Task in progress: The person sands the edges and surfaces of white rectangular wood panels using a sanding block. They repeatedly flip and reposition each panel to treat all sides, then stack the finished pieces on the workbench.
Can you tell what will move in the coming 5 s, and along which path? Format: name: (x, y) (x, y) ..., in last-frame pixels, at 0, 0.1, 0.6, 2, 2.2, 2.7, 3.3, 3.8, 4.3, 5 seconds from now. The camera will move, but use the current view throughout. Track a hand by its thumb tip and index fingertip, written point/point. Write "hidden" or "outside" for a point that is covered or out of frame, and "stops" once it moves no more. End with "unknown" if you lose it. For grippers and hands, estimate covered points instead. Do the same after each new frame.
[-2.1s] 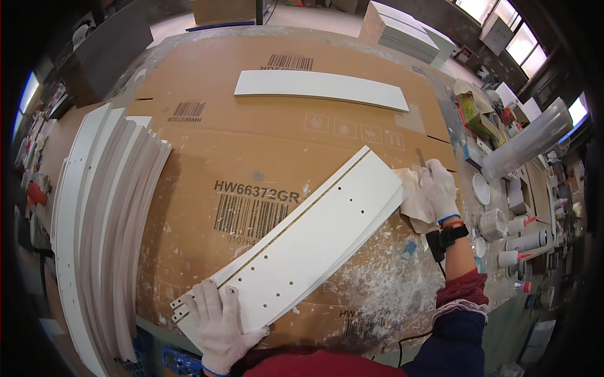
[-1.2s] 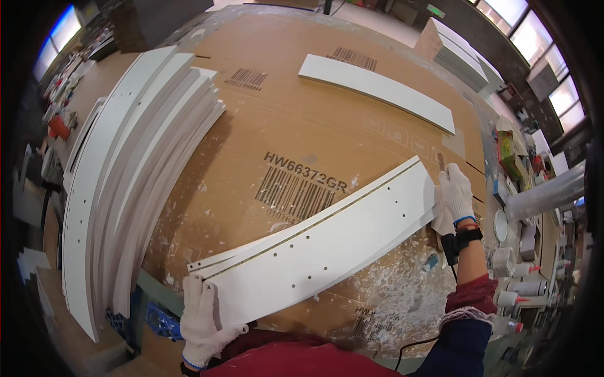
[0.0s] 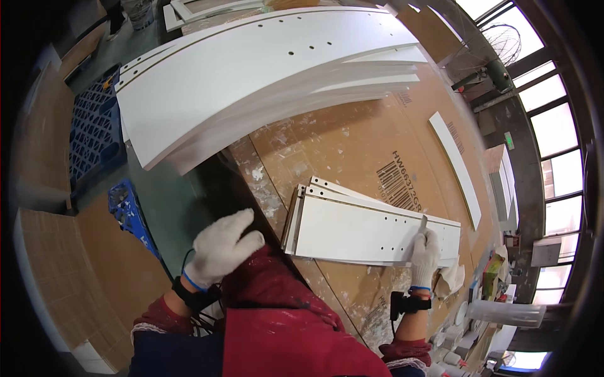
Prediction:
white wood panel with groove and drilled holes: (392, 233) (392, 233) (394, 233) (386, 232) (386, 232) (388, 229) (421, 232) (374, 206) (378, 210) (369, 211)
flat metal scraper blade: (423, 224) (423, 223) (262, 191) (338, 257) (384, 274) (389, 269) (390, 262) (369, 251) (317, 242) (458, 211)
left hand: (259, 238)/(252, 218) (265, 242)/(258, 235) (305, 258)/(291, 249) (290, 265)/(306, 227) (304, 259)/(327, 228) (297, 251)/(324, 232) (351, 250)/(374, 232) (253, 213)/(252, 215) (242, 214)/(238, 217) (224, 193)/(222, 186)
right hand: (417, 231)/(418, 225) (419, 231)/(419, 227) (281, 206)/(282, 193) (341, 282)/(337, 276) (384, 288)/(382, 286) (389, 281)/(387, 280) (386, 274)/(382, 274) (370, 271)/(370, 264) (325, 263)/(327, 256) (454, 217)/(455, 219)

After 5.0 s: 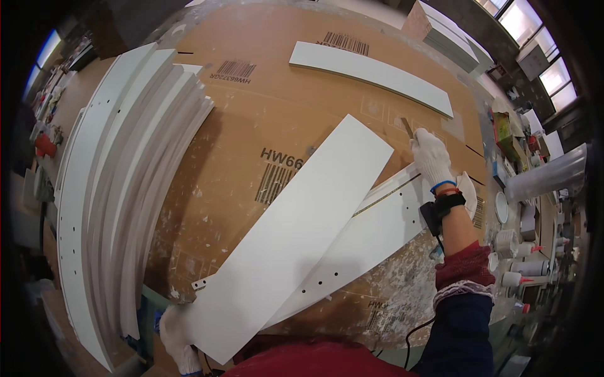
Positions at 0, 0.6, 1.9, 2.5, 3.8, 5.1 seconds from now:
white wood panel with groove and drilled holes: (297, 228) (289, 231) (305, 231) (306, 232) (283, 279) (280, 277)
flat metal scraper blade: (409, 130) (289, 185) (364, 182) (424, 143) (329, 203) (317, 231)
left hand: (176, 316)/(175, 309) (198, 325)/(198, 318) (201, 327)/(198, 311) (198, 322)/(195, 310) (230, 334)/(231, 308) (245, 342)/(246, 343)
right hand: (408, 142)/(413, 140) (305, 193)/(302, 189) (385, 187)/(387, 185) (430, 154)/(434, 155) (335, 220)/(334, 211) (327, 247)/(325, 237)

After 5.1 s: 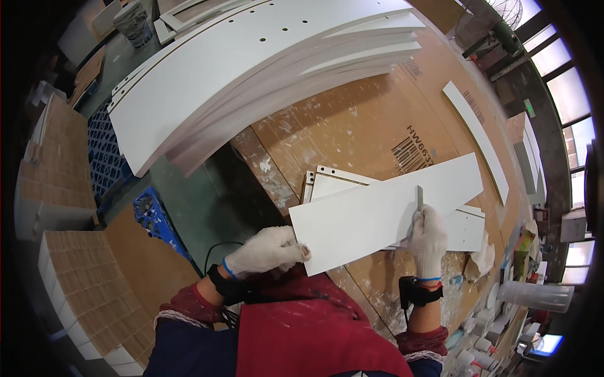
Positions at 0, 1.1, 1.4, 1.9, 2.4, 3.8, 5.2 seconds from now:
white wood panel with groove and drilled holes: (396, 207) (406, 198) (405, 196) (393, 198) (385, 202) (408, 200) (393, 203)
flat metal scraper blade: (420, 200) (402, 286) stops
small blue sanding block: (456, 280) (449, 280) (450, 282) (485, 236) (489, 203) (275, 182) (418, 201)
left hand: (307, 252)/(297, 256) (298, 219)/(285, 208) (292, 219)/(285, 210) (280, 216)/(279, 209) (268, 218)/(266, 207) (314, 258)/(302, 270) (279, 223)/(284, 246)
right hand: (418, 215)/(420, 208) (456, 275)/(454, 288) (447, 277)/(449, 286) (486, 237)/(488, 232) (487, 204)/(492, 196) (286, 187)/(272, 177) (420, 205)/(422, 187)

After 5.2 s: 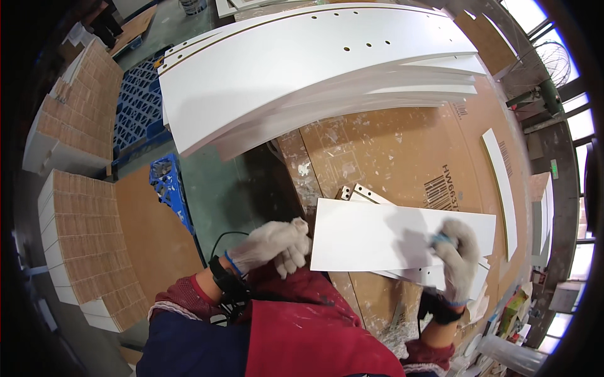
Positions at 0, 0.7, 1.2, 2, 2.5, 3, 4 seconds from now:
white wood panel with groove and drilled holes: (415, 238) (427, 238) (416, 264) (406, 249) (424, 251) (417, 89) (398, 24)
small blue sanding block: (440, 241) (434, 303) (429, 327) stops
left hand: (301, 230)/(300, 253) (322, 248)/(316, 241) (324, 251)/(329, 243) (289, 236)/(296, 225) (303, 274)/(317, 246) (189, 192)/(207, 145) (107, 121)/(110, 127)
right hand: (439, 246)/(446, 229) (458, 305)/(457, 292) (452, 290)/(451, 275) (426, 283)/(432, 264) (452, 279)/(451, 268) (497, 125)/(490, 107) (429, 131)/(428, 154)

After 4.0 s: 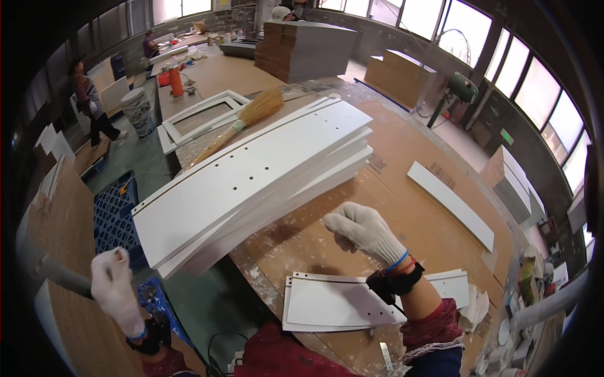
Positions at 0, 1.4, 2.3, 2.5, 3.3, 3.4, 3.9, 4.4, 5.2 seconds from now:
white wood panel with groove and drilled holes: (379, 303) (423, 297) (416, 293) (411, 291) (412, 293) (412, 293) (412, 293) (419, 288) (408, 287)
flat metal scraper blade: (386, 356) (378, 348) (471, 279) (398, 276) (385, 305) (393, 304) (400, 314) (429, 278) (456, 271)
left hand: (116, 252)/(117, 256) (313, 329)/(325, 283) (300, 340)/(308, 292) (302, 341)/(306, 292) (298, 343)/(309, 294) (297, 343)/(309, 294) (293, 342)/(309, 290) (301, 338)/(317, 292) (317, 338)/(324, 304)
right hand: (329, 217)/(339, 232) (378, 357)/(381, 355) (470, 280)/(471, 279) (408, 289)/(407, 284) (403, 311)/(403, 306) (412, 306)/(412, 303) (417, 318)/(417, 312) (441, 285)/(441, 282) (458, 272)/(460, 274)

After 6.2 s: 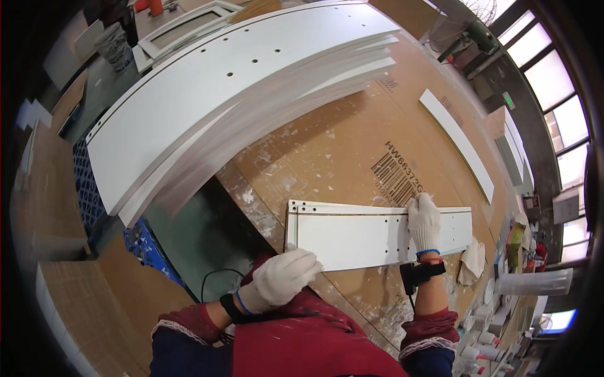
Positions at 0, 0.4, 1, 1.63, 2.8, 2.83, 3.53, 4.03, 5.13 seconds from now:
white wood panel with groove and drilled holes: (396, 236) (397, 233) (396, 232) (392, 235) (404, 231) (405, 232) (405, 235) (425, 225) (379, 220)
flat metal scraper blade: (417, 193) (255, 216) (253, 224) (364, 239) (420, 267) (419, 266) (376, 285) (379, 281) (442, 207)
left hand: (307, 275)/(315, 266) (301, 278)/(313, 267) (299, 282)/(306, 271) (296, 235)/(306, 218) (313, 275)/(327, 245) (314, 276)/(327, 246) (317, 293)/(351, 253) (323, 273)/(333, 247) (282, 278)/(278, 261)
right hand: (407, 197)/(410, 201) (273, 220)/(276, 214) (273, 230)/(277, 227) (362, 245)/(365, 249) (419, 271)/(415, 270) (419, 270)/(415, 270) (380, 279)/(373, 283) (384, 290)/(380, 285) (442, 211)/(443, 215)

